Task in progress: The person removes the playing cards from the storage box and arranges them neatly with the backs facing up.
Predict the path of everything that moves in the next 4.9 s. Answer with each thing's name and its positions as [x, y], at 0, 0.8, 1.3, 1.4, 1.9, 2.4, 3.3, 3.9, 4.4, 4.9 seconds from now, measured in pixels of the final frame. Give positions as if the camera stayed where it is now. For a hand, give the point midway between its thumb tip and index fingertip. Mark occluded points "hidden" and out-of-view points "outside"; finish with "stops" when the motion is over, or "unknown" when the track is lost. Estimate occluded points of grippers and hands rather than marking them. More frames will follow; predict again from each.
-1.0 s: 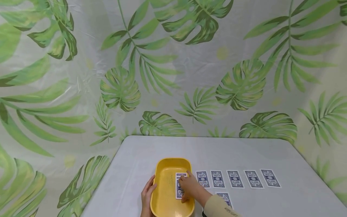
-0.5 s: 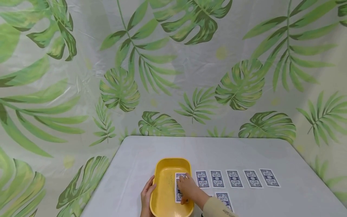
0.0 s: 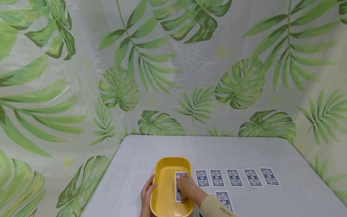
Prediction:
blue-backed playing card: [181, 192] [181, 192] [181, 193] [181, 193] [182, 197] [180, 193] [225, 190] [240, 202] stops
right hand: [183, 192] [181, 190] [180, 190] [180, 191] [181, 198] [179, 193] [224, 190] [240, 202] [239, 201] [235, 198]

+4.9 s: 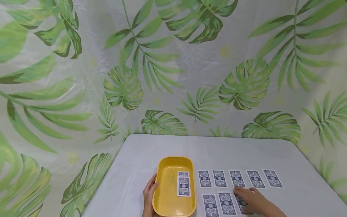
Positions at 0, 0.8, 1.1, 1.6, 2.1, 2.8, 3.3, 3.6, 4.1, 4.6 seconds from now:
blue-backed playing card: [184, 187] [184, 187] [184, 187] [184, 187] [184, 187] [184, 191] [184, 193] [184, 195] [182, 191] [189, 175]
right hand: [238, 199] [202, 174] [191, 173] [185, 180] [183, 186] [183, 188] [184, 192] [184, 195] [181, 190] [189, 176]

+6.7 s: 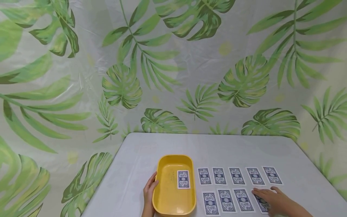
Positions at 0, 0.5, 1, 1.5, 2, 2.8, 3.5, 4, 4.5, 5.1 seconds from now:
blue-backed playing card: [184, 180] [184, 180] [184, 180] [184, 180] [184, 180] [183, 179] [184, 187] [184, 190] [183, 191] hidden
right hand: [260, 202] [259, 201] [235, 183] [204, 170] [187, 174] [183, 181] [183, 185] [184, 190] [182, 190] unknown

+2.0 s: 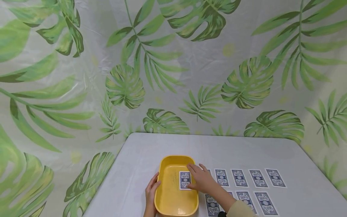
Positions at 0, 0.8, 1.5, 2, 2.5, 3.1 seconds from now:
blue-backed playing card: [185, 181] [186, 180] [186, 188] [186, 191] [185, 192] hidden
right hand: [189, 175] [185, 182] [185, 186] [186, 191] [184, 191] unknown

